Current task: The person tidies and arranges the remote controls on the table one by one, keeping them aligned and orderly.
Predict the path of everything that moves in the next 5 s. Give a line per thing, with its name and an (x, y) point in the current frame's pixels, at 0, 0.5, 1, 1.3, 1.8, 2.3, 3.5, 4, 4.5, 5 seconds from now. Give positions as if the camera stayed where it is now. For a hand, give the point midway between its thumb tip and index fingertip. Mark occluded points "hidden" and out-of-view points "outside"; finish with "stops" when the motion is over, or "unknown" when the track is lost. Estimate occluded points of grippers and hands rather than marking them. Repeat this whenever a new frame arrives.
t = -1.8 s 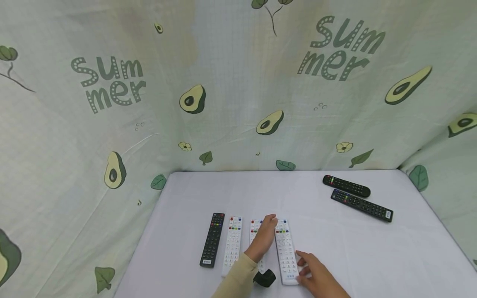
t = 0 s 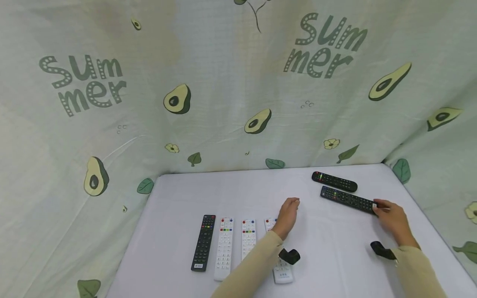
long black remote with white label: (350, 200) (349, 206) (344, 212) (342, 213) (334, 216) (327, 220) (311, 239) (306, 243) (302, 246) (302, 248)
left hand: (303, 202) (316, 205) (319, 208) (319, 210) (312, 209) (301, 205) (300, 210) (297, 210) (296, 213) (300, 216)
right hand: (384, 206) (382, 208) (376, 212) (374, 214) (368, 220) (360, 231) (329, 264) (322, 272) (317, 273) (318, 273)

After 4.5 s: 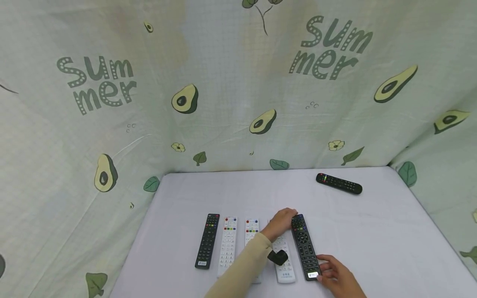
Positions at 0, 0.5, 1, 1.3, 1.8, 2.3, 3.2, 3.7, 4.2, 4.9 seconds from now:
rounded black remote control: (339, 183) (339, 183) (339, 183) (339, 183) (339, 183) (339, 183) (336, 184) (328, 192) (322, 198) (321, 199)
left hand: (300, 214) (303, 217) (305, 217) (305, 213) (302, 203) (298, 197) (299, 196) stops
right hand: (320, 274) (321, 273) (343, 240) (358, 213) (371, 185) (368, 181) (361, 187) (350, 192) (343, 199) (343, 201)

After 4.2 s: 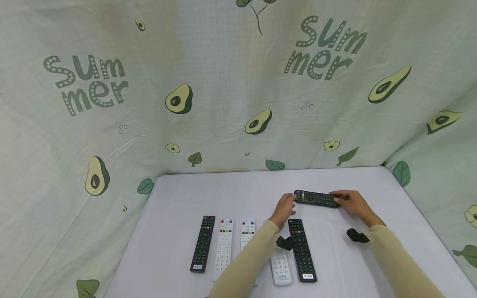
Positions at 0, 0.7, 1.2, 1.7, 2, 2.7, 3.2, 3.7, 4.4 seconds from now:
rounded black remote control: (317, 199) (316, 200) (323, 209) (329, 222) (332, 229) (332, 242) (331, 245) (331, 248) (331, 253)
left hand: (297, 195) (297, 195) (301, 200) (308, 206) (313, 210) (321, 217) (323, 219) (326, 223) (317, 223)
right hand: (338, 199) (339, 201) (347, 214) (352, 233) (354, 242) (349, 261) (346, 266) (346, 268) (351, 261)

